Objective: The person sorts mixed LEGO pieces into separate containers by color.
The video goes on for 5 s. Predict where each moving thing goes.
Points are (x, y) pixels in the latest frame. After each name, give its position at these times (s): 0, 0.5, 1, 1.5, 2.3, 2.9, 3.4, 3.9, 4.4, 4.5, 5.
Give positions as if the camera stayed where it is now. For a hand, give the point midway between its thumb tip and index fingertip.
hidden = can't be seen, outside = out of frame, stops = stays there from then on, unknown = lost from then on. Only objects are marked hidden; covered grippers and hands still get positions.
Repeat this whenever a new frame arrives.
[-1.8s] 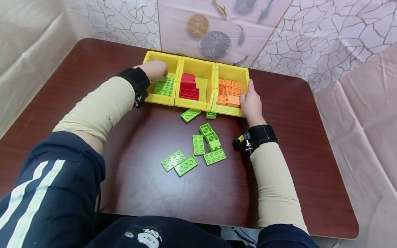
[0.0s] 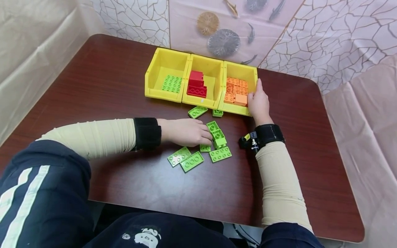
green flat LEGO plate: (205, 144) (189, 134) (176, 97) (174, 76) stops
left hand: (211, 143) (195, 133) (180, 100) (176, 77) (181, 77) (182, 75) (182, 75) (181, 74) (179, 86) (179, 93) (188, 145)

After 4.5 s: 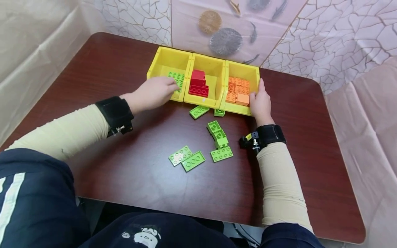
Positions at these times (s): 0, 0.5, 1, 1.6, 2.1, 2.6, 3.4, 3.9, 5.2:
green flat LEGO plate: (180, 156) (180, 156) (182, 155) (178, 140) (178, 110) (177, 68) (180, 70) stops
left hand: (181, 93) (189, 144) (190, 152) (184, 139) (183, 112) (179, 70) (184, 67) (185, 70) (199, 123)

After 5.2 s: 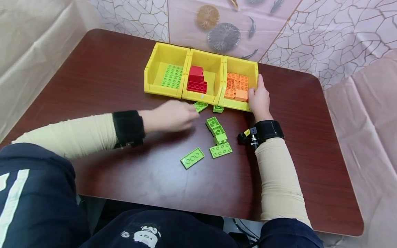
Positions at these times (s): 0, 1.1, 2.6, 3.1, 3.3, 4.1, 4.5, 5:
green flat LEGO plate: (221, 149) (223, 149) (176, 63) (179, 66) (179, 67) (176, 65) stops
left hand: (198, 120) (227, 148) (177, 63) (179, 65) (180, 66) (176, 74) (190, 116) (202, 158)

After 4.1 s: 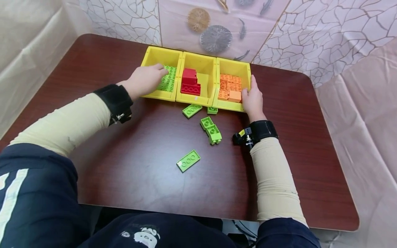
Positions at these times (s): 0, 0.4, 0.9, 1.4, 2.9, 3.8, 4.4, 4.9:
upside-down green LEGO plate: (188, 161) (188, 161) (189, 161) (181, 128) (164, 85) stops
upside-down green LEGO plate: (192, 110) (192, 110) (192, 110) (192, 110) (192, 110) (194, 109) (174, 104) (165, 74)
left hand: (169, 77) (184, 119) (197, 160) (185, 126) (172, 87) (198, 112) (178, 103) (166, 75)

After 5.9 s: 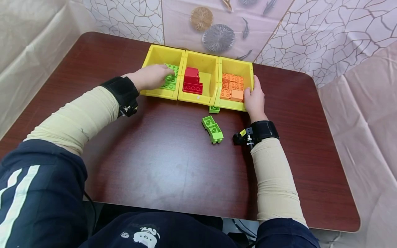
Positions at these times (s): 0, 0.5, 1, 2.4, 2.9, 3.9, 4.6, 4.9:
green square LEGO brick: (208, 122) (208, 122) (208, 122) (167, 63) (174, 68) hidden (175, 69) (175, 69)
left hand: (173, 78) (176, 79) (209, 117) (172, 67) (179, 69) (192, 78) (220, 129) (219, 129)

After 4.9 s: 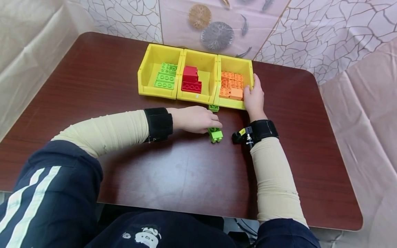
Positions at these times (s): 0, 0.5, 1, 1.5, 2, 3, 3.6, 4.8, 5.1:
green square LEGO brick: (213, 129) (196, 113) (163, 73) (161, 63) (165, 67) (165, 67) (165, 67) hidden hidden
green square LEGO brick: (216, 136) (216, 136) (216, 136) (216, 136) (216, 136) (216, 136) (217, 137) (169, 72) (170, 73)
left hand: (218, 129) (201, 113) (169, 77) (166, 66) (171, 69) (209, 109) (221, 134) (175, 75) (176, 75)

